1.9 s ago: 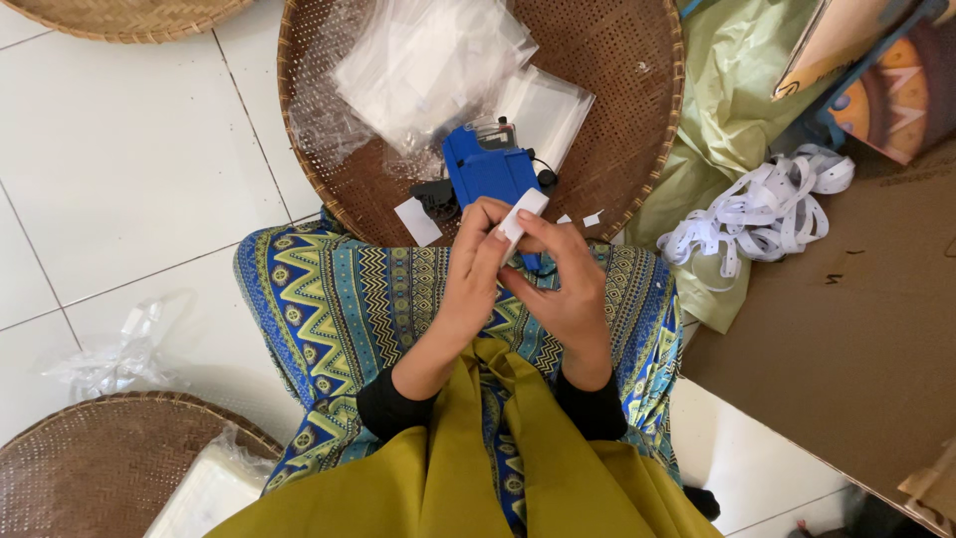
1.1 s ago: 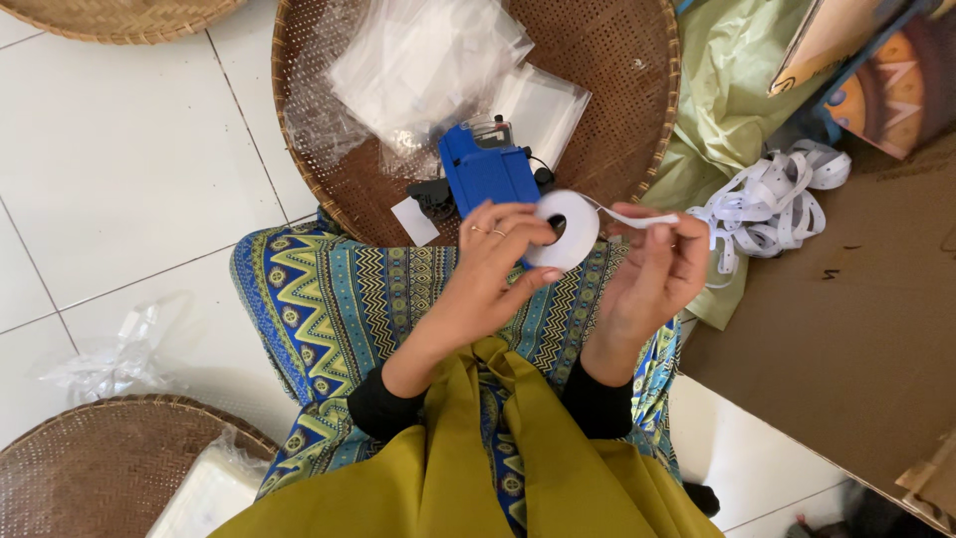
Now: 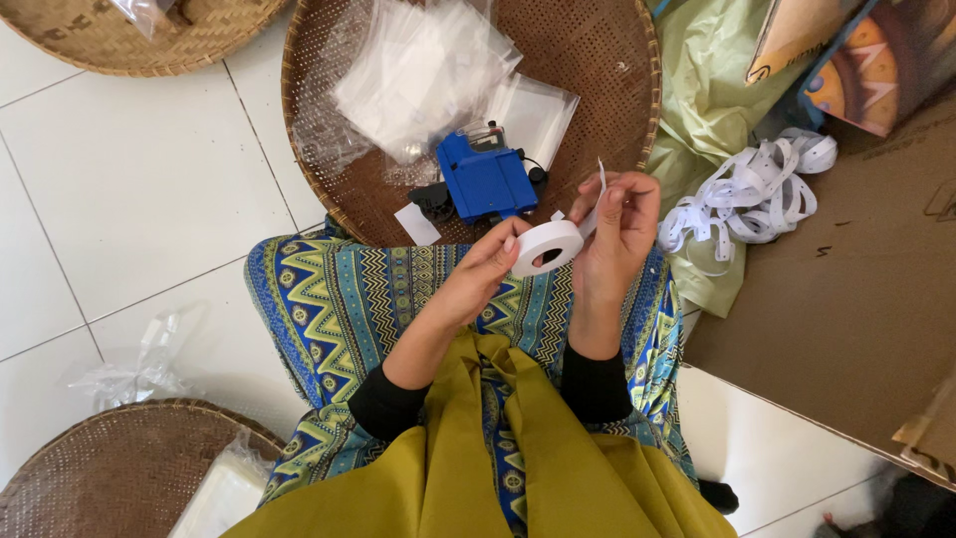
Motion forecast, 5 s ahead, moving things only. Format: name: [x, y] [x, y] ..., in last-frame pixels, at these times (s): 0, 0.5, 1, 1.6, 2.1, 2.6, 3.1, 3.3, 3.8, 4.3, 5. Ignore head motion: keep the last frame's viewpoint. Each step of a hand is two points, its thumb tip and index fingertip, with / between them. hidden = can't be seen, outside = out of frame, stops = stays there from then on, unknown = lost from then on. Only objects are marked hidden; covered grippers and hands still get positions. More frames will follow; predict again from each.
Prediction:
white label roll: [547, 248] [533, 221] [519, 200] [497, 152] [527, 170] [530, 182] [574, 158] [568, 165] [538, 174] [534, 158] [542, 156]
left hand: [513, 238]/[536, 244] [492, 215]/[516, 220] [494, 200]/[509, 206] [483, 188]/[490, 165] [501, 193]/[515, 176] [499, 183]/[521, 174] [518, 164]/[529, 143] [526, 166]/[533, 166] [521, 137]/[512, 142] [514, 140]/[513, 137] [509, 139]/[509, 144]
right hand: [615, 189]/[612, 186] [637, 188]/[635, 181] [556, 177]/[532, 155] [500, 201]/[482, 196] [550, 190]/[535, 180] [558, 195]/[558, 178] [586, 166]/[585, 162] [582, 171]/[579, 170] [550, 176]/[549, 179] [544, 164]/[541, 160] [557, 150]/[544, 144]

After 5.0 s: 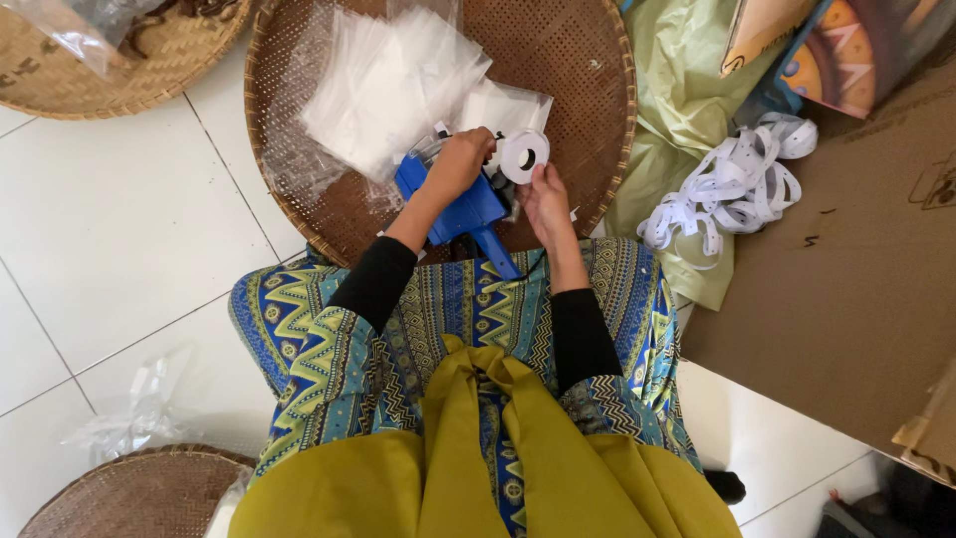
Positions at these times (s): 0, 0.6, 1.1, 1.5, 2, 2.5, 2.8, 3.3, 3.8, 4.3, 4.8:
white label roll: [523, 155] [545, 158] [522, 184] [525, 187] [482, 186] [487, 192] [474, 191] [475, 196] [464, 199] [467, 205] [471, 210]
blue price label gun: [454, 202] [451, 200] [451, 198] [447, 198] [445, 213] [421, 223] stops
left hand: [488, 141]/[488, 146] [488, 139]/[490, 142] [490, 138]/[494, 139] [482, 141]/[485, 139] [434, 166]/[435, 159] [465, 216]/[450, 177] [463, 212]/[448, 175] [462, 214]/[457, 183] [455, 224]/[441, 200] stops
right hand: [537, 148]/[523, 143] [559, 163]/[541, 155] [534, 180]/[543, 188] [539, 185]/[545, 191] [500, 190]/[509, 174] [502, 192]/[505, 172] [486, 210]/[496, 161] [488, 207]/[487, 164] [484, 215]/[483, 183] [490, 213]/[486, 190] [497, 211]/[501, 197]

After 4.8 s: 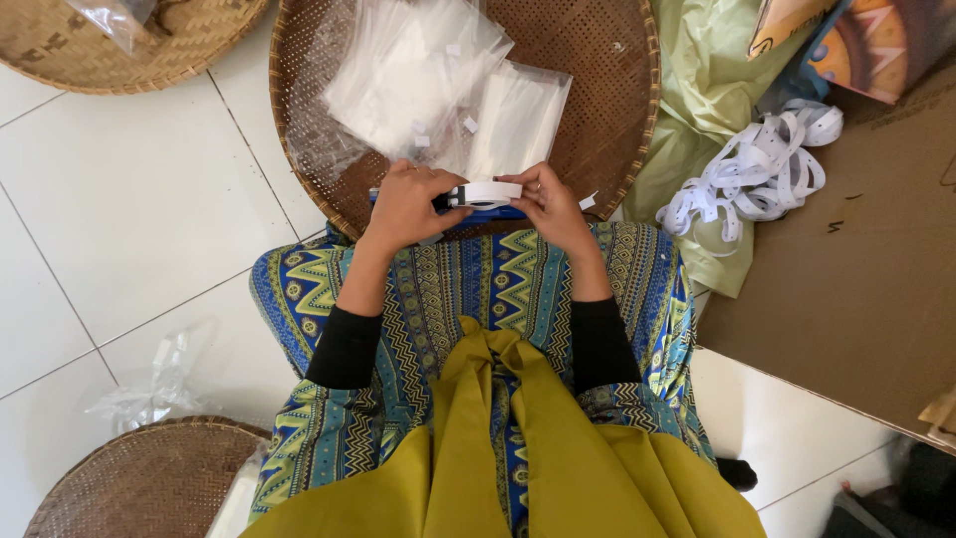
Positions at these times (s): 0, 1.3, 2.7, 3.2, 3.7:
left hand: [466, 212]/[463, 189] [457, 209]/[457, 187] [467, 235]/[460, 196] [467, 228]/[465, 198] [454, 215]/[459, 184]
right hand: [512, 198]/[516, 184] [501, 199]/[498, 173] [500, 213]/[482, 185] [501, 221]/[496, 194] [519, 202]/[512, 189]

